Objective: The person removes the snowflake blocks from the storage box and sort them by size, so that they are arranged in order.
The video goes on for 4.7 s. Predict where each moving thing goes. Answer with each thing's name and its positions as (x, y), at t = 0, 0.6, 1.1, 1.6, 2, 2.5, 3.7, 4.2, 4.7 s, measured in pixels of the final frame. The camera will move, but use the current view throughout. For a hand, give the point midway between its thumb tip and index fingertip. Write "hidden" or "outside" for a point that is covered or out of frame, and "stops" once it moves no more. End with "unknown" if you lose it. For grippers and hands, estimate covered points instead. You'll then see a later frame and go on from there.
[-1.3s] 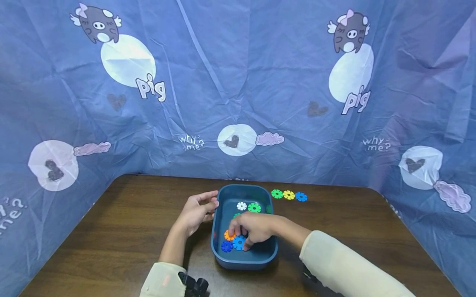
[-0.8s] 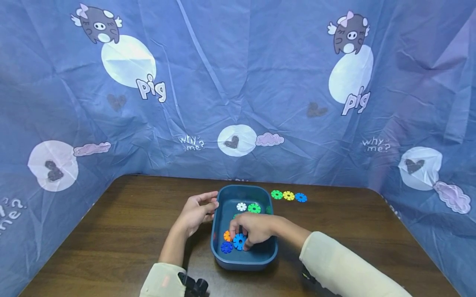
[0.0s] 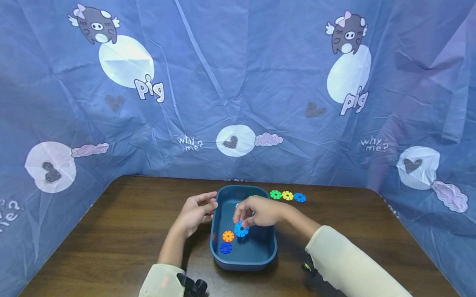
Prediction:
light blue snowflake block: (241, 229) (263, 200) (288, 187) (305, 190) (314, 195) (312, 197) stops
right hand: (237, 220) (259, 194) (284, 182) (302, 185) (311, 190) (312, 193) (305, 186) (277, 182) (248, 191)

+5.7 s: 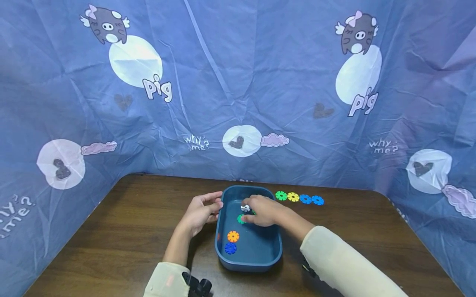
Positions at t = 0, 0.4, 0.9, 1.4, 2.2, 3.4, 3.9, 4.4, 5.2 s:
bright green snowflake block: (250, 215) (246, 217) (246, 221) (246, 221) (246, 220) (253, 201) (284, 186) (315, 184) (328, 195)
right hand: (239, 209) (233, 214) (232, 216) (240, 217) (241, 218) (251, 195) (280, 182) (310, 180) (326, 191)

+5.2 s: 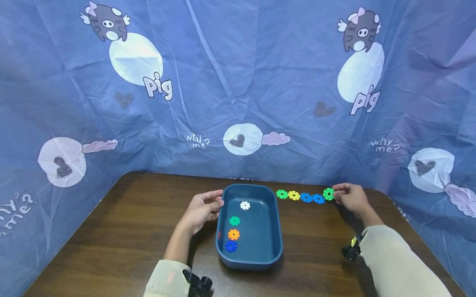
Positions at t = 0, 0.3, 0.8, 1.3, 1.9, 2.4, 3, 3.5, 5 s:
right hand: (327, 190) (327, 194) (330, 196) (331, 196) (310, 184) (270, 190) (241, 224) (232, 230) (238, 226)

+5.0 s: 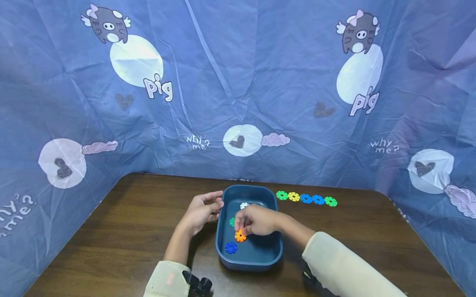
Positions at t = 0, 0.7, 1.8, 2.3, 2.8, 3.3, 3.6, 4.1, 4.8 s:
orange snowflake block: (240, 236) (254, 212) (320, 192) (343, 200) stops
right hand: (238, 227) (251, 206) (316, 188) (339, 197) (341, 200) (340, 201) (341, 202) (324, 196) (283, 197)

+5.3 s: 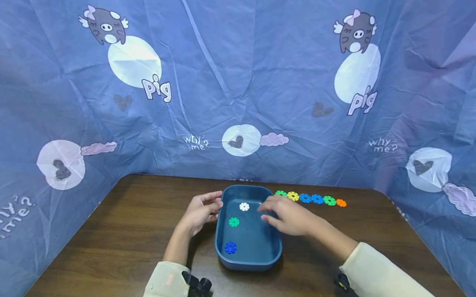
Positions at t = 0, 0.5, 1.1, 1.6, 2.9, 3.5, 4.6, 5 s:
dark blue snowflake block: (231, 247) (231, 247) (231, 247) (234, 244) (250, 212) (290, 186) (344, 193) (349, 200)
right hand: (256, 212) (241, 229) (228, 242) (232, 240) (247, 206) (287, 182) (340, 190) (345, 198)

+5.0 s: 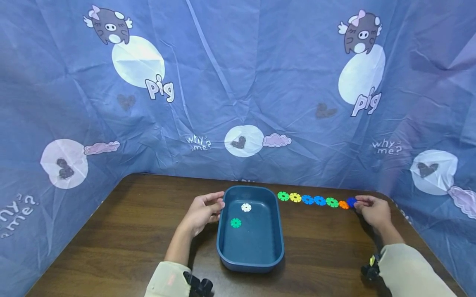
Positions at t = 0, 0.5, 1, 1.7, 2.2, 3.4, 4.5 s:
right hand: (348, 199) (350, 200) (352, 200) (352, 202) (342, 196) (273, 183) (233, 215)

